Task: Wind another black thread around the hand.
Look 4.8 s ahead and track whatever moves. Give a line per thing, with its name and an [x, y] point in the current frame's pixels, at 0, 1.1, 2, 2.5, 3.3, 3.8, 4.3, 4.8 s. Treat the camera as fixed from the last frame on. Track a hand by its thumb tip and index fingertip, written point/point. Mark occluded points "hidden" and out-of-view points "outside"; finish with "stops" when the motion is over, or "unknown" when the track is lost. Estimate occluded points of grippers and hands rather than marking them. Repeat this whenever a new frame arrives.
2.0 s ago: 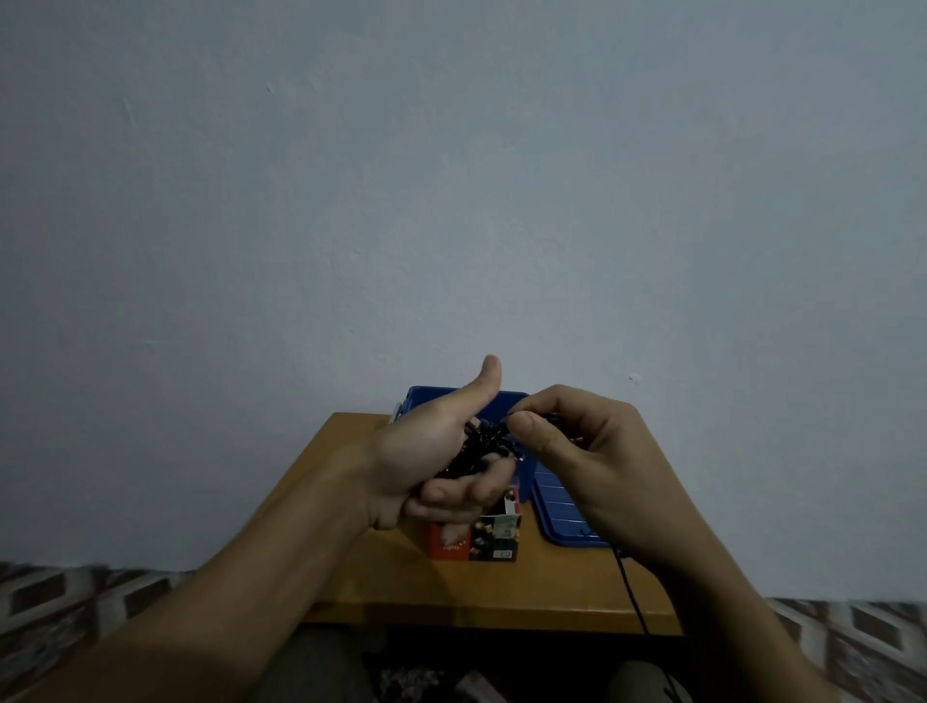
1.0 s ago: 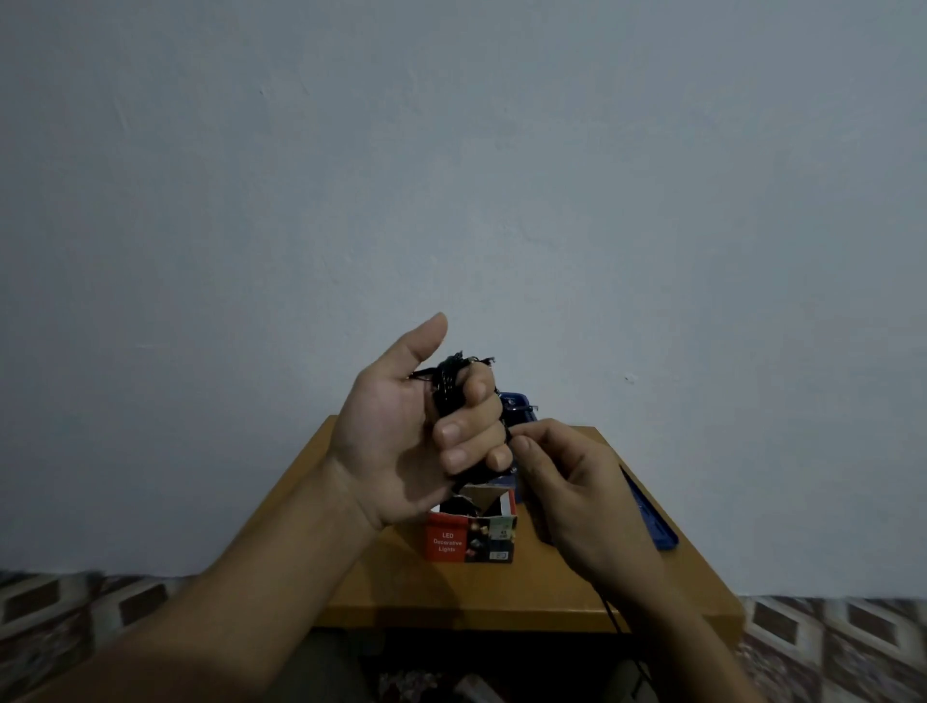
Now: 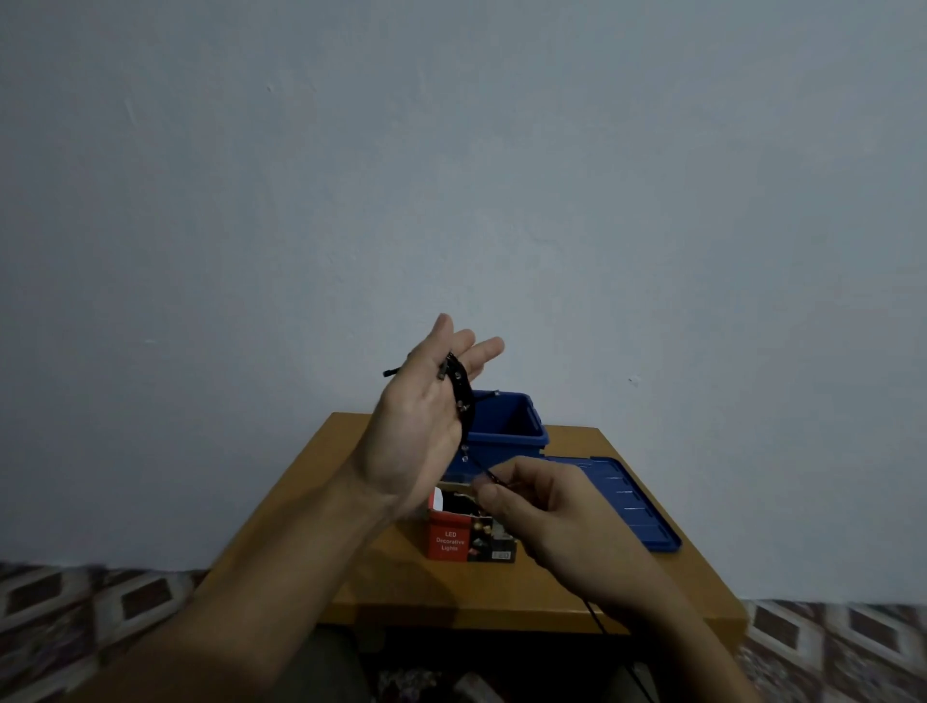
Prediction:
black LED string lights: [462, 396] [477, 457] [467, 435] [443, 389] [491, 415] [473, 401] [494, 462] [475, 486]
left hand: [449, 316]/[475, 330] [491, 369]/[532, 449] [475, 345]/[475, 462] [418, 311]/[474, 361] [486, 340]/[527, 366] [519, 369]/[550, 428] [515, 383]/[514, 509] [507, 386]/[462, 510]
right hand: [482, 478]/[475, 495] [538, 410]/[530, 437] [519, 426]/[506, 428] [496, 456]/[482, 454] [496, 458]/[482, 499] [509, 449]/[499, 498] [523, 426]/[545, 477] [546, 407]/[537, 428]

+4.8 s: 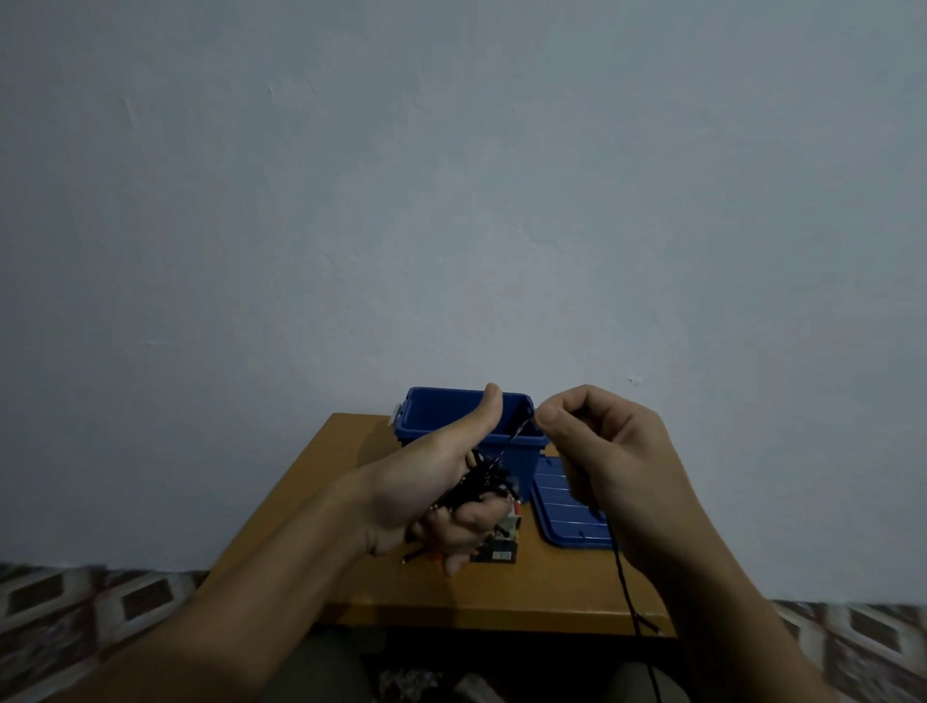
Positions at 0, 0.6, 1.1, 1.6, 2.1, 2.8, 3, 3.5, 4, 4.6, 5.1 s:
black LED string lights: [475, 486] [468, 445] [468, 411] [454, 389] [472, 409] [457, 474] [461, 487] [464, 463] [449, 424] [470, 402] [476, 395]
left hand: [507, 387]/[462, 509] [451, 339]/[507, 457] [416, 319]/[527, 362] [403, 313]/[466, 334] [435, 333]/[484, 345] [484, 375]/[516, 491] [497, 391]/[505, 538] [482, 364]/[455, 491] [443, 328]/[463, 439] [430, 312]/[505, 368] [437, 316]/[510, 340]
right hand: [546, 407]/[537, 428] [521, 443]/[513, 443] [508, 473]/[496, 460] [501, 474]/[490, 485] [510, 459]/[533, 501] [527, 468]/[538, 479] [525, 444]/[534, 478] [514, 438]/[507, 468] [516, 449]/[511, 494] [505, 463]/[511, 484] [500, 475]/[492, 498]

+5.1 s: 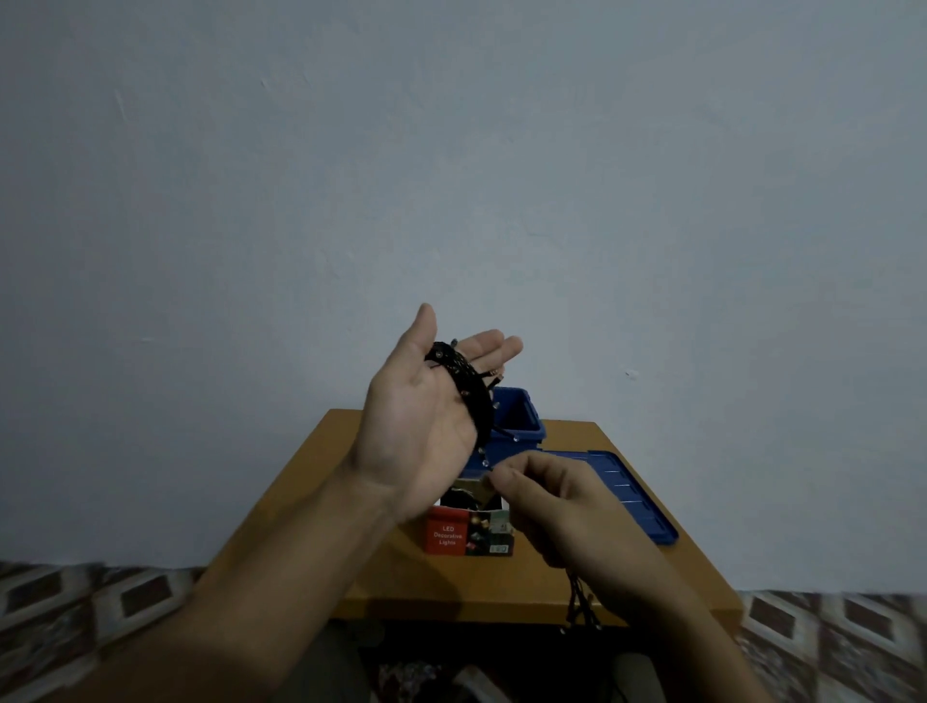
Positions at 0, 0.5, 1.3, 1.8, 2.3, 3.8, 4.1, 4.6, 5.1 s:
black LED string lights: [471, 388] [460, 387] [470, 456] [465, 460] [460, 424] [449, 378] [449, 375] [455, 367] [489, 401]
left hand: [430, 310]/[504, 334] [443, 322]/[479, 337] [500, 368]/[505, 509] [502, 360]/[448, 485] [493, 397]/[437, 455] [412, 303]/[486, 327] [409, 305]/[481, 321] [493, 387]/[500, 341] [513, 468]/[533, 418]
right hand: [495, 469]/[487, 492] [506, 468]/[513, 500] [533, 413]/[522, 455] [524, 418]/[503, 438] [524, 425]/[488, 425] [492, 473]/[480, 512] [495, 476]/[480, 510] [508, 446]/[516, 501] [512, 434]/[515, 493]

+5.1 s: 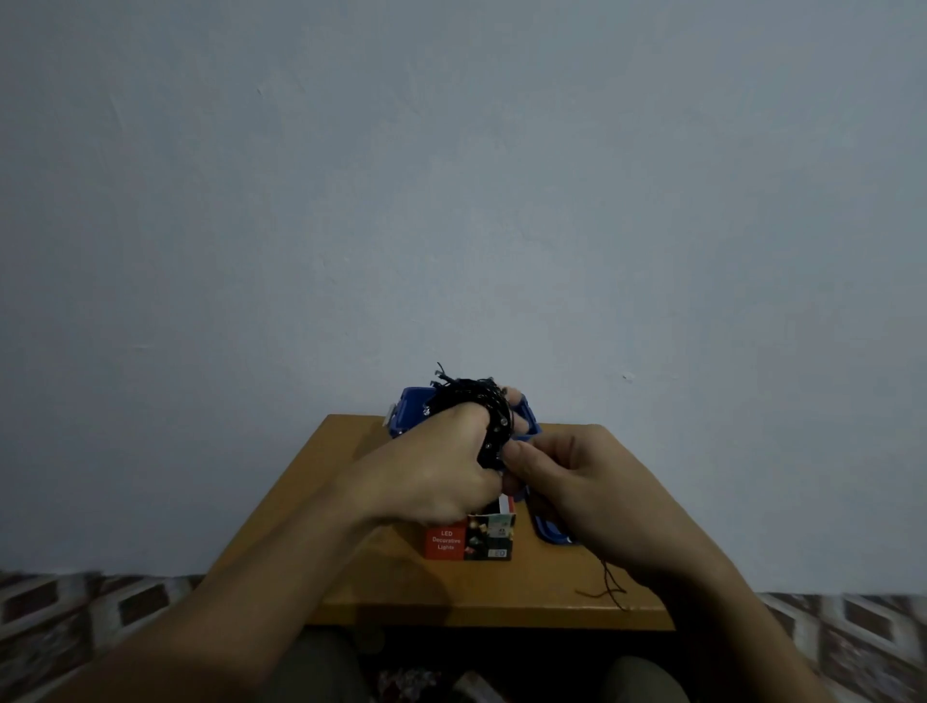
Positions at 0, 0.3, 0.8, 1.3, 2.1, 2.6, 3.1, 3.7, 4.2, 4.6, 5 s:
black LED string lights: [485, 406] [491, 427] [443, 472] [430, 454] [429, 442] [445, 463] [443, 473] [433, 475] [452, 466] [465, 461] [463, 464]
left hand: [509, 472]/[529, 422] [521, 467]/[510, 469] [491, 479]/[464, 488] [476, 442]/[459, 463] [479, 427]/[450, 459] [512, 425]/[464, 488] [512, 420]/[478, 507] [514, 430]/[469, 519] [510, 412]/[467, 473] [486, 361]/[459, 441] [505, 411]/[469, 441]
right hand: [507, 438]/[511, 496] [520, 452]/[522, 488] [525, 396]/[506, 414] [496, 429]/[480, 427] [495, 449]/[472, 419] [491, 459]/[463, 426] [487, 463]/[462, 433] [487, 465]/[459, 440] [492, 461]/[467, 460] [496, 444]/[472, 433] [490, 443]/[473, 425]

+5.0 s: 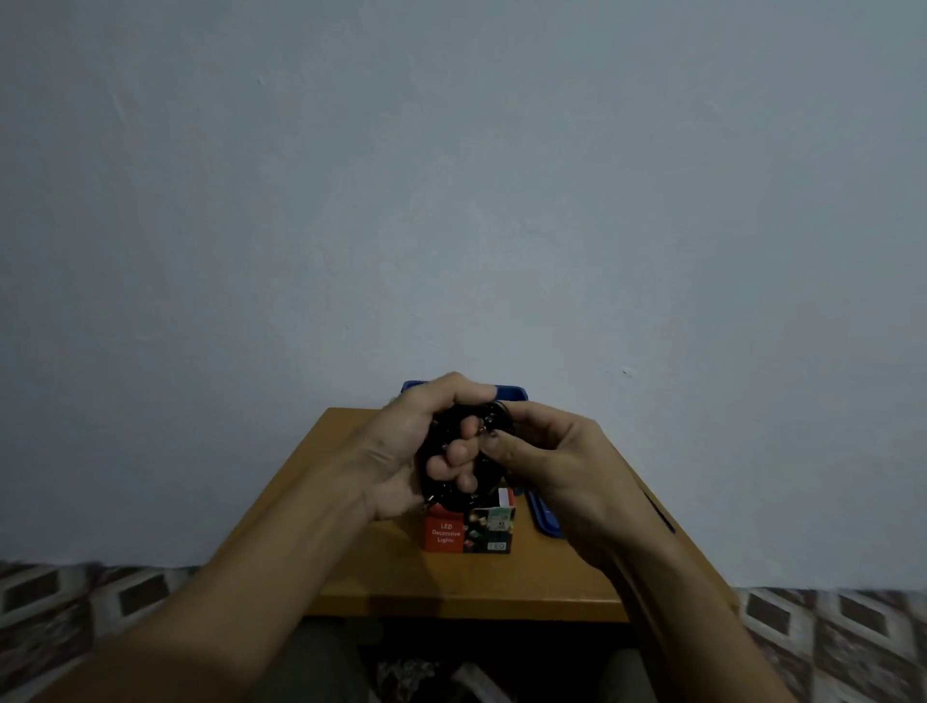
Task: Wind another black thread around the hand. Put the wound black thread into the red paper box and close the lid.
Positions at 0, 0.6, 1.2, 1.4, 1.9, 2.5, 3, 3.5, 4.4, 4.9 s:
black LED string lights: [465, 457] [483, 462] [492, 448] [489, 443] [491, 443] [492, 458] [471, 442] [458, 420] [476, 501] [481, 502]
left hand: [507, 404]/[471, 434] [501, 435]/[504, 443] [496, 406]/[500, 421] [497, 403]/[498, 412] [498, 404]/[497, 412] [488, 427]/[483, 448] [463, 417]/[457, 435] [453, 396]/[449, 407] [472, 483]/[465, 476] [468, 500]/[471, 484]
right hand: [491, 436]/[475, 418] [513, 450]/[496, 448] [517, 429]/[501, 424] [516, 425]/[497, 425] [516, 419]/[496, 416] [503, 448]/[496, 457] [481, 427]/[475, 429] [469, 403]/[463, 405] [489, 487]/[478, 487] [495, 489]/[512, 482]

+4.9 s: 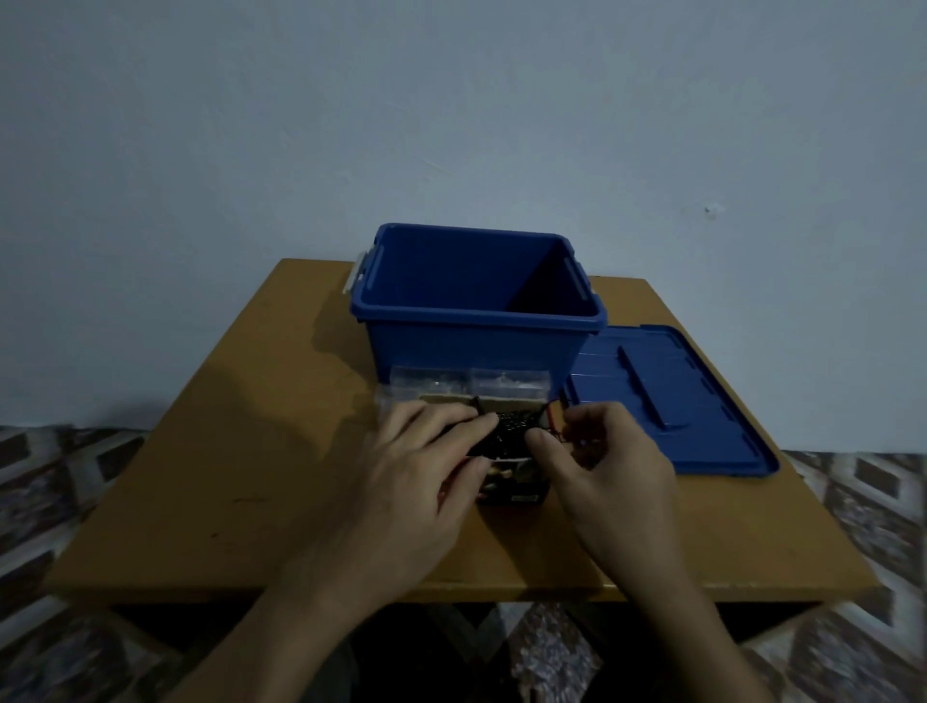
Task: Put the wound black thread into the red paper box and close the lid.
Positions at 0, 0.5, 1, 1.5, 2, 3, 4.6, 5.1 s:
black LED string lights: [504, 436] [491, 440] [500, 439] [484, 437] [488, 456] [496, 461] hidden hidden
left hand: [485, 452]/[489, 414] [487, 458]/[489, 442] [484, 464]/[489, 440] [451, 449]/[464, 426] [438, 438]/[445, 426] [423, 420]/[425, 449] [463, 469]/[477, 429] [444, 453]/[451, 412]
right hand: [532, 429]/[559, 416] [519, 445]/[501, 444] [573, 464]/[573, 441] [509, 463]/[501, 443] [519, 489]/[522, 505] [555, 432]/[549, 454] [574, 493]/[568, 471] [569, 473]/[568, 456]

